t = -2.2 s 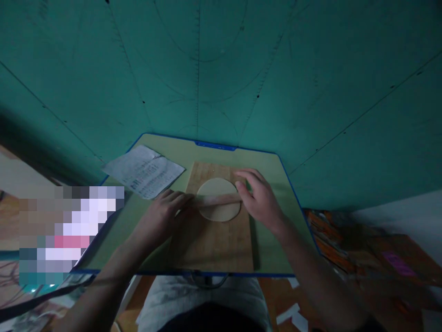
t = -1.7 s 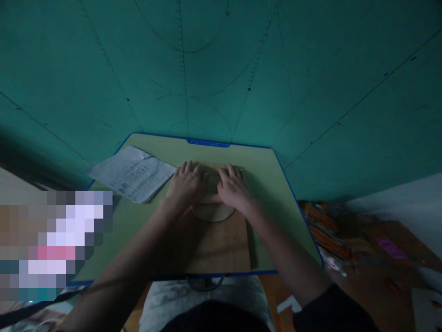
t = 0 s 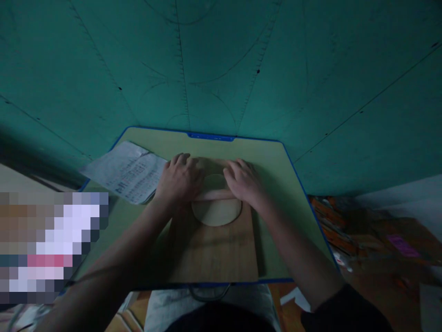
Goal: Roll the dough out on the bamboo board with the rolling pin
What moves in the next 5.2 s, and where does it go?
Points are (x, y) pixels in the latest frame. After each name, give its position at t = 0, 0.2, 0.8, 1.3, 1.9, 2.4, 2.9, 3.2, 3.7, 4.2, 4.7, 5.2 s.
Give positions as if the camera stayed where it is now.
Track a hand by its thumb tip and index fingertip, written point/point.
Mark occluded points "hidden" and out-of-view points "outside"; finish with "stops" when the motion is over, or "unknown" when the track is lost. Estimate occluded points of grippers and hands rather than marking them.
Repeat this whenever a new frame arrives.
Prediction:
wooden rolling pin: (209, 195) (210, 189) (211, 204) (209, 204) (209, 184) (213, 219) (215, 217) (215, 210) (215, 219) (215, 193) (215, 204) (214, 190)
left hand: (202, 170)/(198, 164) (199, 162)/(196, 161) (203, 192)/(199, 175) (200, 193)/(197, 185) (195, 156)/(192, 160) (204, 232)/(201, 211) (214, 237)/(201, 200) (212, 213)/(200, 185) (212, 241)/(201, 205) (211, 183)/(200, 165) (214, 204)/(203, 180) (210, 176)/(199, 162)
right hand: (226, 168)/(226, 165) (230, 162)/(229, 160) (229, 191)/(229, 174) (229, 182)/(228, 171) (228, 160)/(226, 160) (238, 214)/(234, 199) (229, 224)/(238, 192) (226, 206)/(234, 183) (231, 234)/(238, 199) (226, 177)/(231, 162) (229, 196)/(232, 178) (227, 173)/(230, 166)

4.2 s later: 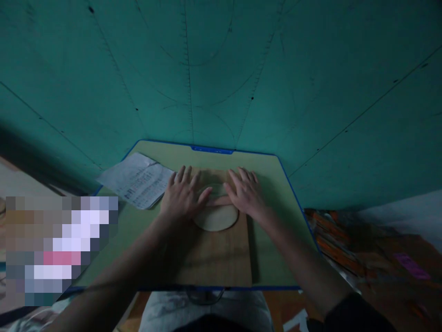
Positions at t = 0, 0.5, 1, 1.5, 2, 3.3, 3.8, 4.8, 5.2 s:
wooden rolling pin: (213, 202) (213, 212) (213, 199) (212, 197) (213, 207) (214, 223) (212, 206) (213, 205) (213, 225)
left hand: (210, 192)/(201, 175) (212, 212)/(203, 189) (209, 186)/(201, 173) (208, 174)/(201, 170) (206, 197)/(201, 188) (207, 254)/(199, 216) (216, 219)/(202, 190) (227, 213)/(215, 186) (214, 261)/(210, 220)
right hand: (224, 187)/(229, 173) (226, 205)/(230, 188) (226, 183)/(229, 177) (226, 176)/(228, 170) (229, 196)/(229, 188) (234, 237)/(238, 208) (224, 207)/(232, 189) (217, 201)/(219, 183) (229, 251)/(228, 221)

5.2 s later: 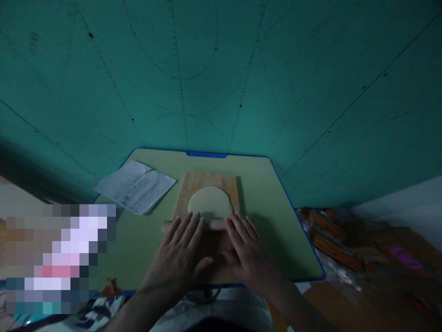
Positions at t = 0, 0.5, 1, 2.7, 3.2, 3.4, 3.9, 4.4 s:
wooden rolling pin: (209, 225) (209, 227) (211, 207) (209, 214) (207, 197) (208, 210) (208, 201) (207, 205)
left hand: (211, 259)/(206, 220) (214, 267)/(209, 226) (214, 213)/(206, 190) (203, 226)/(190, 201) (198, 187)/(195, 175) (204, 219)/(193, 194) (204, 197)/(193, 181) (204, 200)/(195, 184)
right hand: (225, 248)/(223, 220) (228, 255)/(220, 228) (220, 206)/(218, 188) (232, 217)/(230, 195) (222, 178)/(222, 170) (229, 211)/(229, 192) (225, 195)/(226, 181) (226, 199)/(227, 185)

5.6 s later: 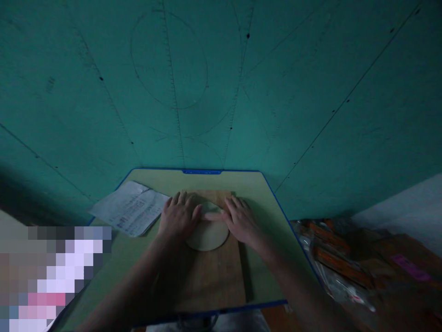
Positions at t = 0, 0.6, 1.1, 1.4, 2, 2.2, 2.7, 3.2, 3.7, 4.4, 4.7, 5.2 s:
wooden rolling pin: (207, 216) (194, 207) (190, 201) (188, 207) (163, 182) (159, 181) (155, 191) (160, 203) (172, 199) stops
left hand: (200, 205)/(194, 199) (188, 207)/(180, 195) (183, 191)/(183, 188) (190, 209)/(188, 200) (174, 194)/(172, 203) (171, 195)/(170, 203) (167, 201)/(166, 205) (177, 210)/(180, 203) (200, 205)/(202, 209) (204, 208)/(205, 209) (203, 206)/(204, 211) (203, 205)/(204, 207)
right hand: (222, 211)/(224, 200) (212, 184)/(210, 186) (211, 185)/(211, 183) (213, 186)/(209, 181) (203, 211)/(200, 210) (204, 210)/(200, 210) (205, 208)/(204, 211) (211, 209)/(209, 207) (214, 206)/(211, 207) (214, 205)/(210, 208) (213, 204)/(209, 206) (214, 202)/(208, 201)

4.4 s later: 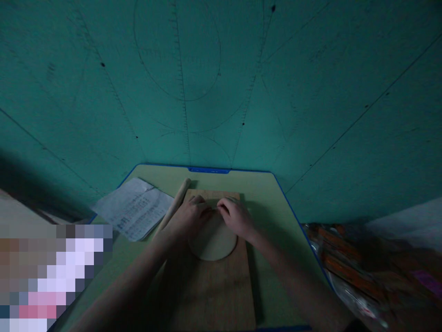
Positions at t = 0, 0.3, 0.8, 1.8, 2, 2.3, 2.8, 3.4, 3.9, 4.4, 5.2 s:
wooden rolling pin: (172, 211) (172, 211) (172, 211) (172, 211) (172, 211) (172, 211) (172, 211) (172, 211) (164, 225) (204, 256) (204, 219)
left hand: (210, 211)/(211, 212) (209, 210)/(209, 215) (209, 208)/(210, 210) (205, 210)/(204, 217) (206, 208)/(205, 212) (207, 214)/(208, 217) (208, 224)/(212, 221) (203, 221)/(206, 215) (153, 233)/(160, 234) (182, 241)/(190, 236) (196, 205)/(191, 199)
right hand: (220, 209)/(216, 211) (220, 207)/(215, 209) (221, 206)/(214, 204) (221, 211)/(217, 213) (222, 211)/(217, 212) (218, 212)/(218, 218) (217, 216)/(212, 217) (220, 216)/(216, 214) (216, 228)/(213, 222) (237, 218)/(232, 207) (232, 198)/(228, 197)

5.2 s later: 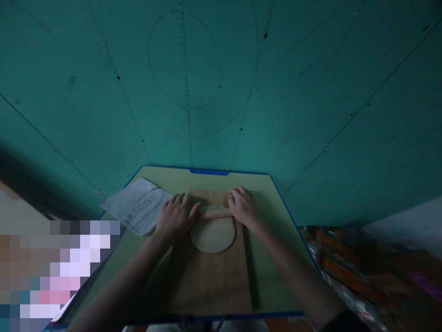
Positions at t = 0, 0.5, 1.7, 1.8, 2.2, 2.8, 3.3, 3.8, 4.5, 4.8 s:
wooden rolling pin: (206, 214) (206, 206) (209, 204) (209, 206) (223, 225) (236, 224) (235, 227) (227, 229) stops
left hand: (198, 203)/(193, 198) (199, 190)/(192, 187) (202, 195)/(198, 195) (202, 199)/(198, 198) (193, 208)/(198, 208) (201, 207)/(201, 212) (200, 209)/(203, 214) (207, 214)/(210, 213) (209, 210)/(211, 210) (208, 212)/(210, 214)
right hand: (231, 197)/(227, 197) (228, 186)/(227, 182) (230, 190)/(227, 188) (229, 193)/(226, 191) (249, 205)/(250, 218) (253, 205)/(258, 219) (240, 207)/(234, 206) (216, 210)/(212, 213) (218, 209)/(213, 209) (219, 211)/(214, 213)

